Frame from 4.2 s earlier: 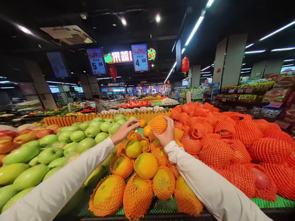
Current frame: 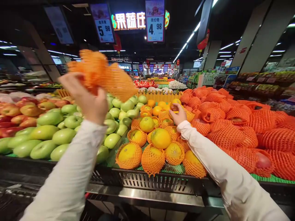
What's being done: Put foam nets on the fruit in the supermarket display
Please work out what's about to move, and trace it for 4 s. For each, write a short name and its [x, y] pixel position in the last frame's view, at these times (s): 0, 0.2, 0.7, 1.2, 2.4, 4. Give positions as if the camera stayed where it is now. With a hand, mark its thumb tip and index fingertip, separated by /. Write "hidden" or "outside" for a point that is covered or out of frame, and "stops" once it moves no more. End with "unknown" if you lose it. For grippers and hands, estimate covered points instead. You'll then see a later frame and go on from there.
large yellow orange: [160, 138] [160, 138] [160, 138] [160, 138] [160, 138] [161, 122]
bunch of orange foam nets: [99, 75] [154, 93] [153, 112] [136, 106] stops
orange foam net: hidden hidden [161, 115] [164, 116] [159, 122] hidden
left hand: [102, 89]/[89, 74] [148, 101]/[147, 97] [150, 104]/[150, 105] [160, 112]/[157, 114] [154, 123]/[157, 125] unknown
right hand: [169, 110]/[171, 105] [176, 106]/[179, 101] [164, 114]/[169, 105] [167, 112]/[169, 111] [170, 123]/[166, 116] [156, 127]/[157, 114]

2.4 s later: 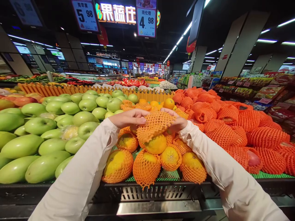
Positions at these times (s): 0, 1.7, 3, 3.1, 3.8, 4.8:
large yellow orange: [156, 144] [154, 123] [155, 124] [155, 124] [155, 120] [163, 109]
orange foam net: [154, 125] hidden [155, 118] [154, 119] [153, 118] [161, 109]
right hand: [167, 125]/[161, 117] [150, 130]/[151, 115] [155, 116]/[162, 117] [154, 119]/[161, 117] [154, 125]/[155, 114] [166, 108]/[163, 107]

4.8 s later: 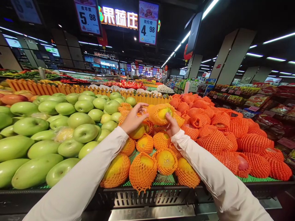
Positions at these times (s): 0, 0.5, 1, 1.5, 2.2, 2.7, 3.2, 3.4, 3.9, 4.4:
large yellow orange: [161, 114] [154, 121] [150, 116] [136, 91] [148, 100] hidden hidden hidden hidden hidden
greenish orange: [137, 131] [137, 131] [137, 131] [137, 131] [137, 131] [137, 131] [137, 131] [138, 131] [154, 123] [161, 118]
bunch of orange foam nets: [126, 110] [126, 110] [126, 110] [126, 110] [126, 110] [126, 110] [126, 110] [126, 110] [126, 110] [138, 114]
orange foam net: [159, 114] [155, 121] [152, 116] [137, 91] [149, 100] hidden hidden hidden hidden hidden
left hand: [150, 116]/[149, 106] [152, 130]/[154, 111] [151, 121]/[149, 105] [144, 96]/[136, 84] [148, 108]/[151, 98] [151, 106]/[152, 102] [152, 116]/[145, 115] [146, 135]/[138, 126] [160, 128]/[156, 117] [137, 117]/[128, 114]
right hand: [164, 113]/[161, 112] [165, 111]/[161, 115] [161, 113]/[163, 117] [155, 130]/[156, 126] [154, 130]/[156, 126] [153, 130]/[156, 125] [154, 128]/[156, 125] [158, 119]/[157, 120] [148, 135]/[151, 114] [154, 124]/[165, 112]

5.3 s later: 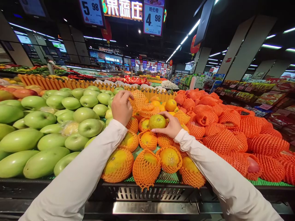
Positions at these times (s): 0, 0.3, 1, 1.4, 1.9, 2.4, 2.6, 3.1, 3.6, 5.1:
orange foam net: [138, 100] [138, 96] [156, 115] [163, 116] [163, 121] [162, 119] [157, 119] [159, 125] [158, 121] [157, 125]
left hand: [127, 102]/[134, 100] [135, 100]/[134, 95] [158, 115]/[154, 112] [154, 109]/[158, 114] [163, 122]/[158, 114] [159, 111]/[157, 107] [154, 107]/[152, 104] [165, 123]/[160, 128] [158, 114]/[155, 119] [148, 124]/[151, 123]

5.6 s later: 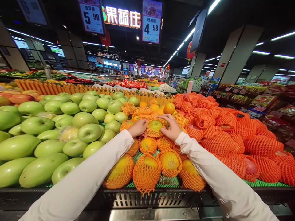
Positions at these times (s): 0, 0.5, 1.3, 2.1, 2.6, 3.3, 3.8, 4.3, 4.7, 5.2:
greenish orange: [155, 127] [160, 123] [164, 122] [164, 120] [164, 119] [157, 125] [148, 92] [146, 99] [150, 100] [146, 99]
orange foam net: [155, 129] [157, 123] [164, 122] [164, 120] [164, 119] [157, 126] [148, 93] [146, 99] [150, 100] [146, 99]
left hand: [150, 126]/[149, 126] [154, 115]/[152, 116] [163, 127]/[166, 114] [163, 127]/[165, 122] [159, 122]/[160, 116] [156, 135]/[160, 116] [149, 100]/[146, 86] [146, 104]/[150, 96] [147, 104]/[151, 96] [148, 106]/[146, 99]
right hand: [162, 129]/[156, 118] [154, 130]/[159, 112] [167, 111]/[164, 112] [167, 112]/[164, 113] [172, 108]/[163, 112] [165, 111]/[154, 115] [152, 137]/[154, 130] stops

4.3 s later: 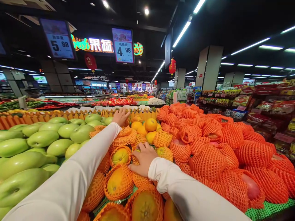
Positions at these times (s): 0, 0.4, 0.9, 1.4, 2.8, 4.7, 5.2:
small bright orange: [151, 125] [151, 125] [151, 125] [152, 123] [126, 157] [123, 158] [122, 159]
orange foam net: hidden hidden hidden hidden [114, 125] [127, 156] [125, 156]
left hand: [126, 123]/[129, 113] [127, 123]/[131, 113] [129, 125]/[127, 116] [155, 127]/[156, 117] [101, 137]/[102, 124] [127, 153]/[128, 150] [128, 156]/[129, 153]
right hand: [124, 168]/[132, 157] [123, 168]/[131, 156] [126, 168]/[131, 158] [124, 168]/[131, 157] [121, 167]/[129, 144] [135, 146]/[132, 142] [137, 142]/[130, 137]

